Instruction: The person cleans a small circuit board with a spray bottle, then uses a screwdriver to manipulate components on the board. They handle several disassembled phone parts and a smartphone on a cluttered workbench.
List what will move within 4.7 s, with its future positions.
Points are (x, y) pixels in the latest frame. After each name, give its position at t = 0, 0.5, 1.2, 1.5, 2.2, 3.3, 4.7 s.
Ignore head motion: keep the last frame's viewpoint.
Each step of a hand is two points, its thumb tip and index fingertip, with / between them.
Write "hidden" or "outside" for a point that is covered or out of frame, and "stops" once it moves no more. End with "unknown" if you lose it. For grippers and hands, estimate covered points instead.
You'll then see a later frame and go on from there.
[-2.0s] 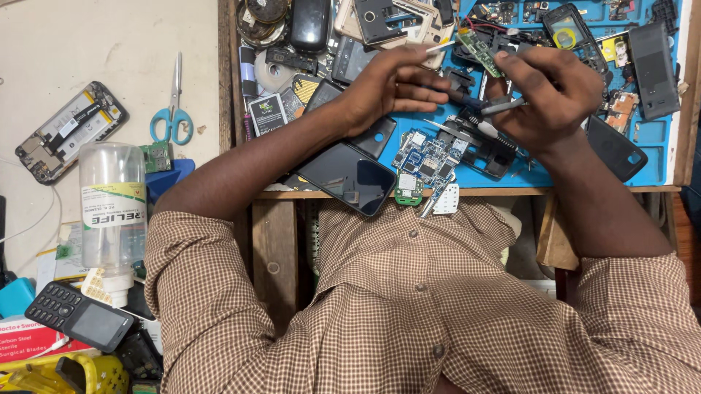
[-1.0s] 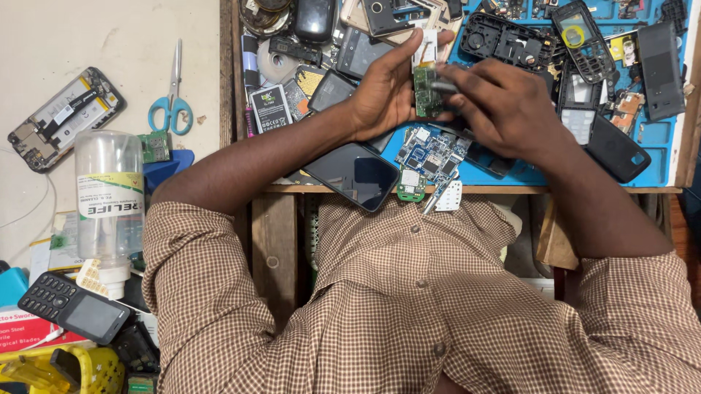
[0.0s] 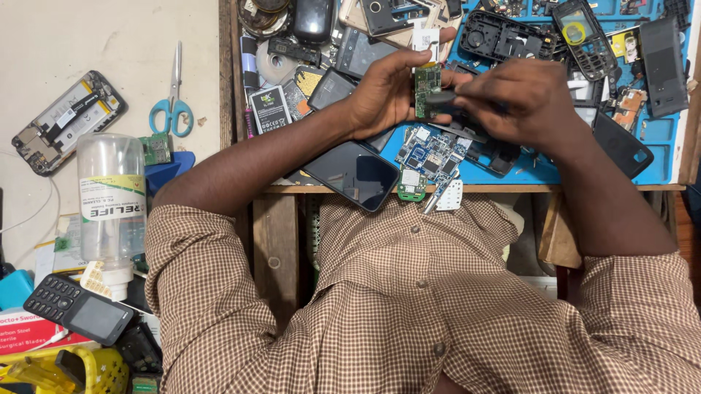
small green circuit board with attached display: (427, 81) (426, 80) (425, 86) (425, 86) (427, 88) (443, 114) (426, 103)
grey brush with white handle tip: (486, 105) (497, 87) (504, 89) (503, 90) (504, 89) (612, 255) hidden
left hand: (423, 54)/(452, 29) (429, 53)/(459, 47) (429, 58)/(457, 52) (428, 58)/(457, 53) (429, 57)/(460, 53) (422, 120)/(467, 76) (436, 122)/(462, 45)
right hand: (460, 106)/(464, 95) (452, 93)/(457, 83) (449, 105)/(453, 92) (448, 103)/(451, 92) (457, 97)/(455, 87) (576, 316)/(580, 291) (471, 88)/(480, 59)

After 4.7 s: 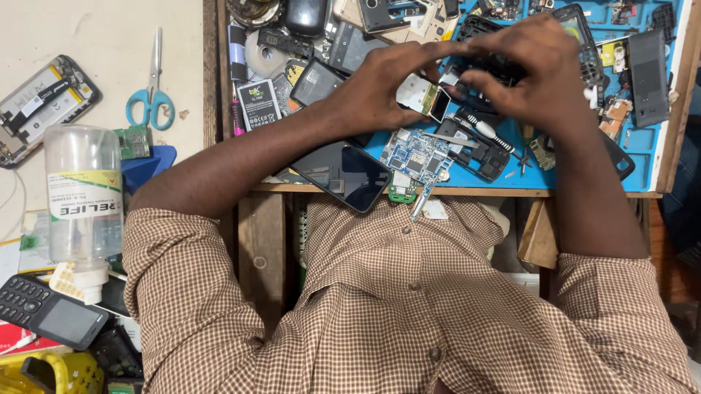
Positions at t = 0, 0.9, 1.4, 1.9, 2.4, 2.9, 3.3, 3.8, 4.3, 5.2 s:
small green circuit board with attached display: (423, 97) (474, 63) (490, 47) (496, 39) (498, 38) (498, 42) (496, 39) (513, 32) (507, 29) (509, 19)
black smartphone with purple lock screen: (342, 174) (335, 166) (391, 116) (394, 42) (412, 61) (416, 53) (409, 63) (386, 82) (459, 259) (454, 93)
left hand: (431, 117)/(464, 38) (348, 199)/(401, 164) (366, 169)/(405, 97) (409, 48)/outside (374, 107)/outside (362, 91)/outside (375, 102)/outside (400, 68)/outside (447, 270)/(483, 214) (395, 140)/(431, 39)
right hand: (469, 83)/(480, 53) (467, 64)/(462, 54) (476, 53)/(472, 43) (486, 44)/(482, 40) (487, 44)/(482, 44) (492, 46)/(484, 43) (489, 44)/(488, 39) (505, 35)/(499, 38) (501, 34)/(496, 23) (504, 29)/(505, 24)

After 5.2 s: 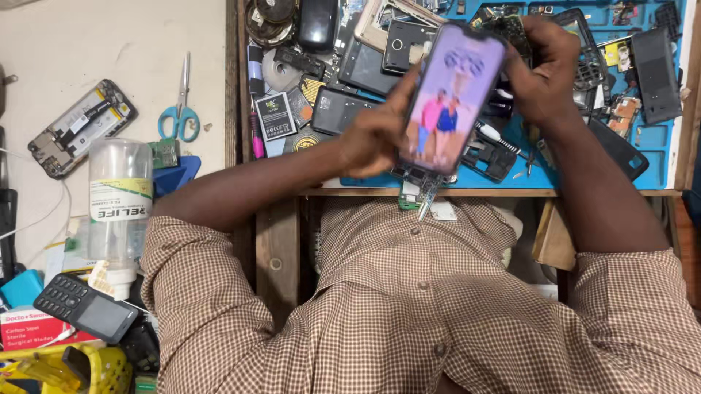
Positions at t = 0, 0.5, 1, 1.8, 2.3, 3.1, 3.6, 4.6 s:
small green circuit board with attached display: (505, 33) (505, 30) (509, 35) (501, 42) (503, 62) (483, 78) stops
black smartphone with purple lock screen: (451, 100) (436, 69) (439, 75) (400, 74) (424, 69) (426, 90) stops
left hand: (400, 144)/(431, 55) (409, 134)/(410, 20) (412, 130)/(418, 24) (387, 80)/(436, 42) (426, 122)/(424, 35) (414, 143)/(437, 60) (422, 140)/(439, 62) (422, 138)/(442, 66)
right hand: (500, 42)/(501, 38) (499, 41)/(494, 39) (500, 42)/(495, 44) (495, 46)/(490, 40) (489, 62)/(487, 58) (474, 87)/(472, 83) (477, 85)/(471, 76) (474, 81)/(469, 79)

